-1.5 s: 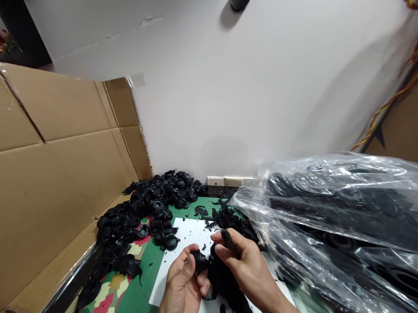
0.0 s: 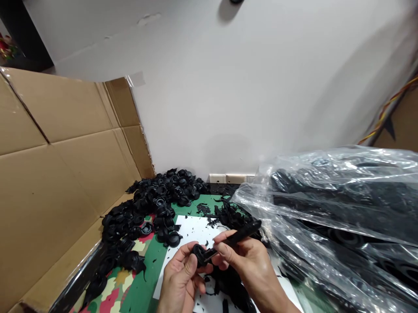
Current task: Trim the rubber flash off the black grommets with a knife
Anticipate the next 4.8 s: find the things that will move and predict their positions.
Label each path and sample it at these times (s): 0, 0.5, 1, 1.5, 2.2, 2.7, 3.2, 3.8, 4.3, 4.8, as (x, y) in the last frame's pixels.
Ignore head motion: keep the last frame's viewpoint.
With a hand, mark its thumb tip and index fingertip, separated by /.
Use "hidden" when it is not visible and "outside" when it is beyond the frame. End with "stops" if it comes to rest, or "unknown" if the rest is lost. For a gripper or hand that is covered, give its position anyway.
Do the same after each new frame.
black ribbed rubber grommet: (199, 255) (202, 255) (197, 258) (199, 258) (185, 254) (195, 259) (195, 260) (202, 256) (200, 258) (203, 265)
black-handled trimming tool: (234, 238) (231, 241) (245, 229) (229, 246) (245, 230) (243, 231) (241, 233) (203, 263) (201, 268) (205, 261)
left hand: (199, 252)/(196, 245) (202, 254)/(202, 249) (194, 255)/(196, 245) (197, 256)/(198, 246) (183, 250)/(184, 238) (192, 256)/(194, 240) (193, 260)/(195, 246) (196, 262)/(197, 246) (201, 263)/(198, 248) (197, 259)/(196, 249)
right hand: (216, 242)/(216, 242) (212, 242)/(214, 251) (227, 229)/(227, 230) (210, 249)/(212, 250) (224, 235)/(223, 234) (227, 234)/(225, 237) (224, 236)/(224, 242) (211, 267)/(204, 278) (213, 274)/(206, 281) (216, 264)/(213, 269)

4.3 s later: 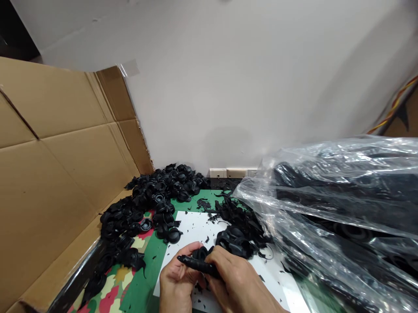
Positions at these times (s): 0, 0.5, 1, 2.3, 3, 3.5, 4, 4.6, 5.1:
black ribbed rubber grommet: (200, 256) (203, 262) (195, 258) (195, 255) (200, 256) (202, 246) (209, 247) (210, 245) (208, 248)
black-handled trimming tool: (201, 266) (205, 258) (227, 237) (236, 237) (239, 227) (250, 220) (236, 236) (231, 236) (250, 233)
left hand: (201, 262)/(197, 245) (197, 258)/(196, 247) (192, 255)/(194, 242) (191, 249)/(194, 238) (197, 249)/(199, 239) (206, 249)/(202, 231) (216, 254)/(210, 237) (213, 246)/(208, 241) (213, 253)/(213, 246)
right hand: (213, 271)/(206, 279) (217, 261)/(214, 267) (216, 240)/(219, 255) (215, 239)/(215, 248) (221, 229)/(221, 235) (239, 218)/(227, 222) (217, 232)/(222, 248) (215, 234)/(219, 250) (227, 236)/(225, 233)

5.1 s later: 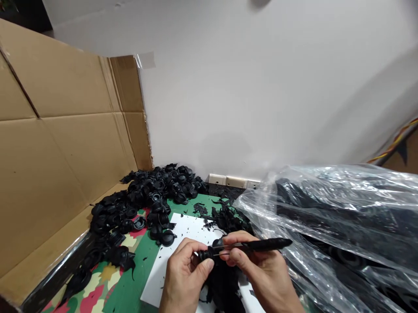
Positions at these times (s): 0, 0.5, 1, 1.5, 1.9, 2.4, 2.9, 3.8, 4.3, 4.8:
black-handled trimming tool: (253, 246) (248, 252) (266, 238) (251, 249) (245, 262) (262, 240) (246, 259) (261, 249) (246, 259) (245, 271)
right hand: (230, 247)/(226, 243) (221, 255)/(221, 256) (244, 232)/(242, 232) (226, 251)/(224, 251) (218, 259)/(215, 263) (238, 237)/(236, 239) (220, 261)/(218, 263) (236, 248)/(230, 249) (221, 266)/(216, 263) (217, 269)/(213, 271)

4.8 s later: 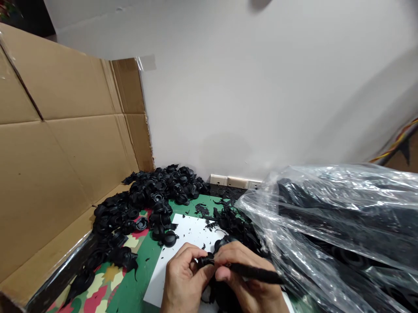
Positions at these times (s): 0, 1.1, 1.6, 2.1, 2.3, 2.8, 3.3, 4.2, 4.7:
black-handled trimming tool: (248, 271) (253, 248) (247, 256) (256, 253) (259, 239) (253, 243) (246, 257) (268, 238) (255, 241)
left hand: (215, 265)/(210, 259) (208, 264)/(207, 255) (211, 264)/(209, 257) (212, 265)/(209, 261) (210, 266)/(209, 259) (205, 264)/(205, 256) (213, 262)/(207, 260) (207, 266)/(207, 263) (209, 260)/(202, 251)
right hand: (220, 269)/(216, 271) (231, 250)/(229, 249) (222, 261)/(220, 257) (231, 247)/(227, 250) (240, 235)/(237, 240) (235, 242)/(231, 251) (221, 262)/(218, 257) (244, 231)/(241, 232) (241, 240)/(233, 246)

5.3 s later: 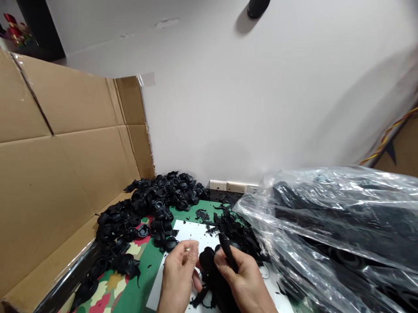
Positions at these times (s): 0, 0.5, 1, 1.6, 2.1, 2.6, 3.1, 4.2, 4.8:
black ribbed rubber grommet: (208, 259) (210, 263) (204, 261) (203, 263) (202, 264) (205, 266) (202, 264) (202, 271) (201, 266)
black-handled trimming tool: (229, 254) (232, 247) (228, 248) (246, 252) (239, 255) (257, 241) (259, 246) (254, 252) (258, 243)
left hand: (198, 241)/(202, 250) (215, 277)/(213, 252) (206, 263)/(207, 260) (204, 265)/(207, 262) (205, 267)/(208, 263) (208, 270)/(208, 264) (205, 269)/(205, 263) (208, 272)/(209, 271) (203, 269)/(204, 263)
right hand: (213, 252)/(218, 268) (217, 249)/(225, 269) (212, 249)/(218, 267) (227, 257)/(220, 248) (223, 259)/(217, 257) (238, 236)/(235, 236) (240, 245)/(233, 244) (232, 246)/(228, 248) (242, 242)/(236, 247)

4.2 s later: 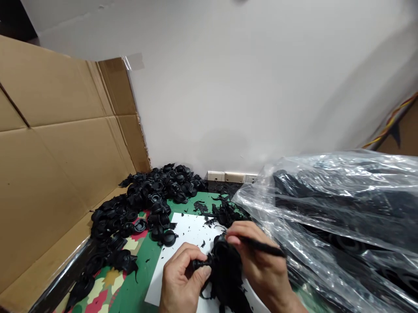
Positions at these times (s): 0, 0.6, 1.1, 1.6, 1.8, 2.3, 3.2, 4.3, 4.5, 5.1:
black-handled trimming tool: (255, 244) (260, 235) (249, 246) (242, 254) (241, 255) (256, 239) (239, 259) (257, 239) (253, 239) (237, 255)
left hand: (207, 265)/(208, 265) (202, 262)/(202, 257) (200, 260)/(202, 259) (200, 260)/(202, 260) (201, 261)/(203, 261) (202, 265)/(204, 264) (207, 264)/(205, 264) (202, 265)/(204, 261) (202, 264)/(203, 258) (210, 261)/(207, 258)
right hand: (232, 239)/(227, 241) (242, 234)/(235, 239) (229, 248)/(224, 247) (221, 259)/(216, 258) (221, 262)/(215, 259) (235, 237)/(231, 238) (216, 264)/(212, 261) (233, 237)/(230, 238) (235, 238)/(230, 237) (215, 261)/(211, 257)

